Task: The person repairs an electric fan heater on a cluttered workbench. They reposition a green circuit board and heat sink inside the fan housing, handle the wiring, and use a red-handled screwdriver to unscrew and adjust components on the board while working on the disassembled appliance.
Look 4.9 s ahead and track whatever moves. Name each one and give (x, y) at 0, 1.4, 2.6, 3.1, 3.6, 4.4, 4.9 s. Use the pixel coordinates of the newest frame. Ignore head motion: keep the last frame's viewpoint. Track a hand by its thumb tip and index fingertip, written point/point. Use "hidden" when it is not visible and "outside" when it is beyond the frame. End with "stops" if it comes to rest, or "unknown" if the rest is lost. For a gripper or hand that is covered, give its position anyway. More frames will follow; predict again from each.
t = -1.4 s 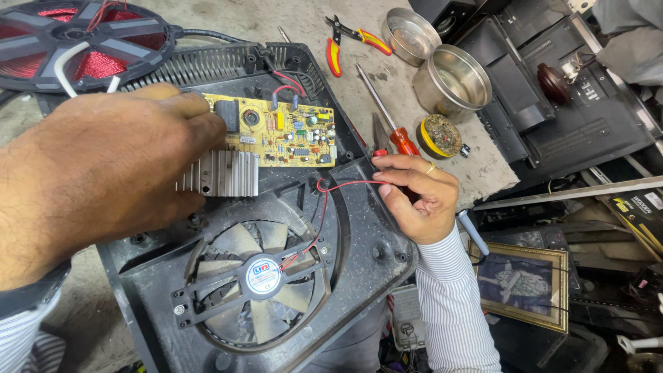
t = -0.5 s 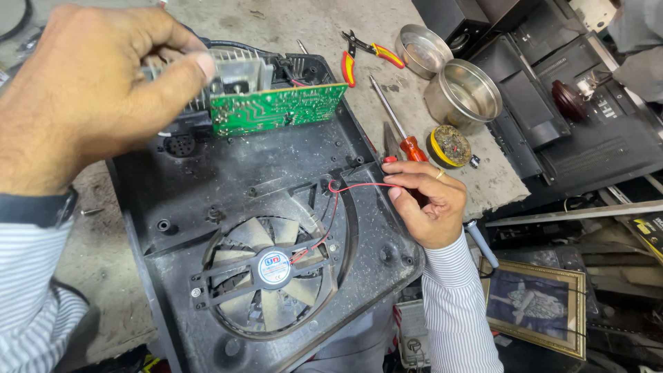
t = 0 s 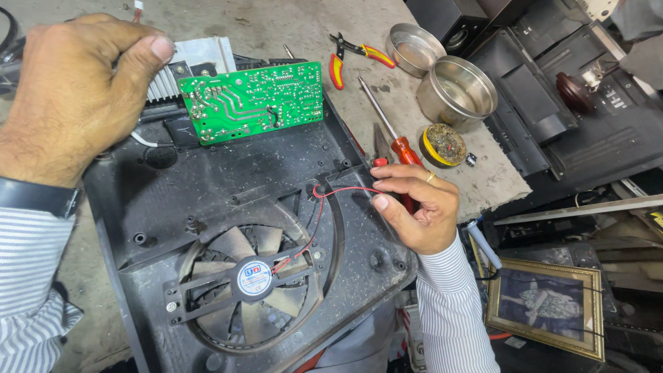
red-handled screwdriver: (396, 139) (396, 139) (396, 139) (396, 139) (396, 139) (393, 139) (411, 162)
left hand: (158, 51)/(150, 50) (147, 48)/(138, 30) (149, 61)/(151, 41) (152, 64)/(150, 40) (164, 59)/(169, 39) (169, 60)/(174, 59) (179, 65)/(189, 49)
right hand: (378, 198)/(380, 184) (384, 192)/(385, 178) (386, 187)/(386, 175) (383, 188)/(384, 176) (384, 189)/(384, 176) (405, 164)/(419, 154) (415, 199)/(432, 169)

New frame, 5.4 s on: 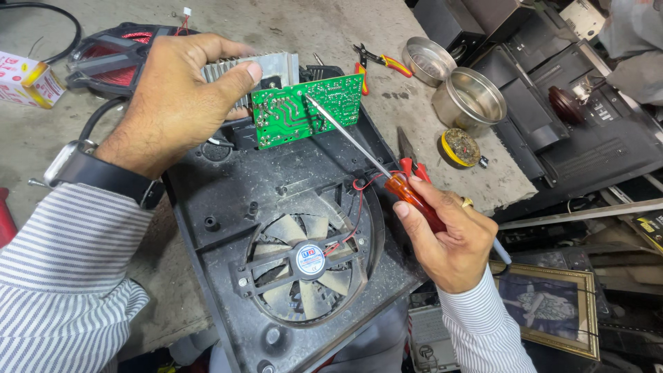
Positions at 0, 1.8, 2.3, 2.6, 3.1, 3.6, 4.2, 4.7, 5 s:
green circuit board with heat sink: (293, 102) (277, 103) (277, 99) (297, 97) (306, 98) (285, 98) stops
red-handled screwdriver: (391, 177) (379, 96) (316, 1) (320, 5) outside outside outside outside outside
left hand: (254, 72)/(257, 59) (223, 69)/(208, 54) (229, 64)/(215, 54) (305, 30)/(306, 20) (299, 25)/(303, 19) (299, 57)/(303, 44) (296, 58)/(293, 36) (279, 86)/(270, 70) (276, 75)/(275, 66)
right hand: (401, 206)/(417, 176) (398, 66)/(432, 45) outside outside (309, 16)/outside (307, 8)/outside (299, 14)/outside (305, 20)/outside outside

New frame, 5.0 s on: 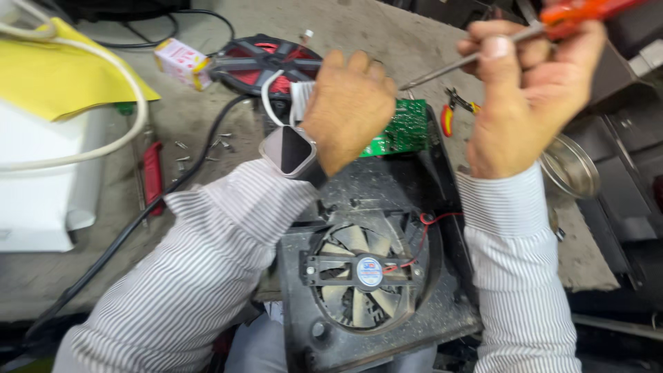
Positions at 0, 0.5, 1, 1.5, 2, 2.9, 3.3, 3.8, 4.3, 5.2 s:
green circuit board with heat sink: (396, 126) (396, 126) (396, 126) (396, 126) (362, 123) (376, 151) (367, 146) (351, 133) (364, 134) (353, 138)
red-handled screwdriver: (544, 27) (526, 41) (484, 53) (457, 49) (414, 77) (406, 258) (408, 256) (416, 179) (390, 50) (383, 54)
left hand: (371, 104)/(372, 96) (211, 74)/(212, 51) (329, 63)/(331, 39) (349, 87)/(361, 79) (307, 124)/(315, 87) (341, 161)/(341, 119) (339, 153)/(336, 127) (323, 127)/(310, 78) (334, 89)/(353, 50) (351, 86)/(346, 29)
right hand: (492, 42)/(543, 9) (483, 48)/(541, 7) (478, 56)/outside (433, 59)/(576, 1) (422, 68)/(538, 6) (412, 311)/(424, 256) (415, 290)/(421, 242) (426, 175)/(490, 163) (418, 18)/(422, 13) (348, 81)/(357, 62)

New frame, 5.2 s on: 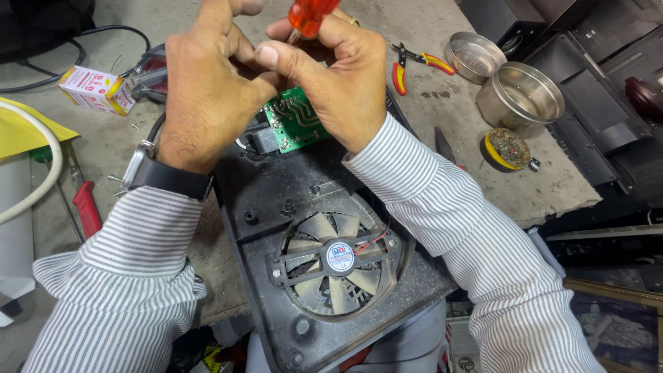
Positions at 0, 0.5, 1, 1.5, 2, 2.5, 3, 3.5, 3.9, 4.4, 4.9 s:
green circuit board with heat sink: (294, 118) (290, 118) (286, 119) (284, 116) (295, 112) (295, 112) (295, 112) (295, 112) (315, 109) (321, 117) (317, 122)
red-handled screwdriver: (304, 21) (289, 18) (291, 19) (293, 21) (307, 14) (323, 11) (528, 26) (459, 115) (441, 101) (440, 127) (430, 138)
left hand: (283, 64)/(256, 2) (274, 68)/(246, 7) (270, 68)/(250, 6) (269, 67)/(259, 3) (262, 95)/(259, 73) (260, 91)/(254, 76) (125, 59)/(99, 58) (166, 63)/(146, 61) (277, 97)/(266, 44) (302, 115)/(303, 99) (292, 107)/(283, 84)
right hand: (275, 59)/(280, 37) (263, 50)/(269, 9) (273, 49)/(277, 13) (290, 37)/(285, 6) (291, 36)/(292, 5) (305, 41)/outside (507, 33)/outside (512, 69)/outside (503, 101)/(645, 66) (481, 129)/(608, 126) (469, 149)/(586, 145)

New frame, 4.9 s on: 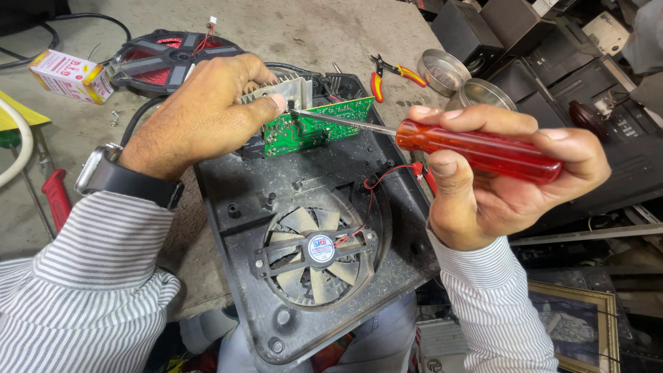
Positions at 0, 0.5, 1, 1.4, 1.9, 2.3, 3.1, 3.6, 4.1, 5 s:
green circuit board with heat sink: (304, 117) (300, 122) (296, 120) (301, 122) (298, 126) (284, 123) (264, 105) (268, 104) (267, 105) (267, 92)
red-handled screwdriver: (404, 135) (408, 152) (373, 195) (374, 210) (379, 212) (375, 174) (331, 43) (346, 41) (338, 29) (281, 204)
left hand: (277, 106)/(268, 84) (277, 112)/(271, 87) (274, 125)/(265, 99) (284, 135)/(290, 97) (284, 138)/(285, 101) (272, 125)/(267, 80) (250, 95)/(241, 69) (243, 82)/(235, 69) (249, 79)/(241, 71) (266, 77)/(247, 62)
right hand: (437, 146)/(528, 143) (443, 171)/(526, 169) (403, 261)/(448, 241) (390, 258)/(384, 209) (390, 232)/(398, 194) (391, 180)/(381, 155) (278, 54)/(301, 18) (305, 64)/(324, 17) (297, 61)/(311, 34) (279, 139)/(282, 115)

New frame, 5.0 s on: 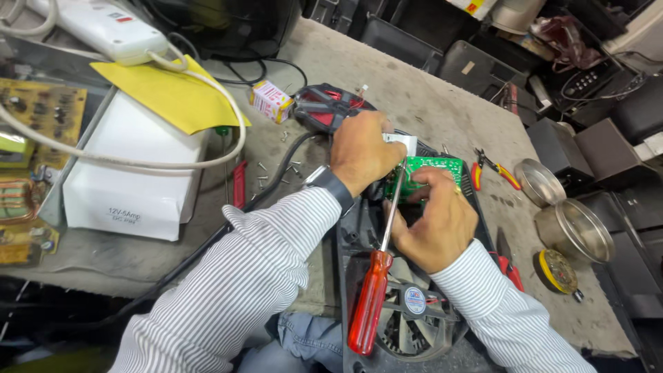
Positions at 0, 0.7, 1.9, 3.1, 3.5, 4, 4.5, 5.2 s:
green circuit board with heat sink: (420, 169) (418, 179) (417, 186) (428, 194) (421, 194) (415, 196) (411, 189) (426, 200)
red-handled screwdriver: (380, 257) (580, 200) (519, 207) (482, 163) (454, 178) (447, 188) (438, 208) (571, 225)
left hand: (398, 148)/(385, 132) (405, 154)/(399, 133) (402, 158)/(400, 116) (421, 174)/(426, 137) (430, 172)/(433, 120) (421, 174)/(426, 135) (413, 162)/(413, 148) (403, 206)/(415, 184)
right hand: (398, 202)/(411, 185) (495, 162)/(511, 160) (434, 185)/(449, 180) (473, 190)/(467, 181) (439, 198)/(443, 191) (437, 202)/(446, 201) (446, 204)/(447, 188) (557, 247)/(531, 228)

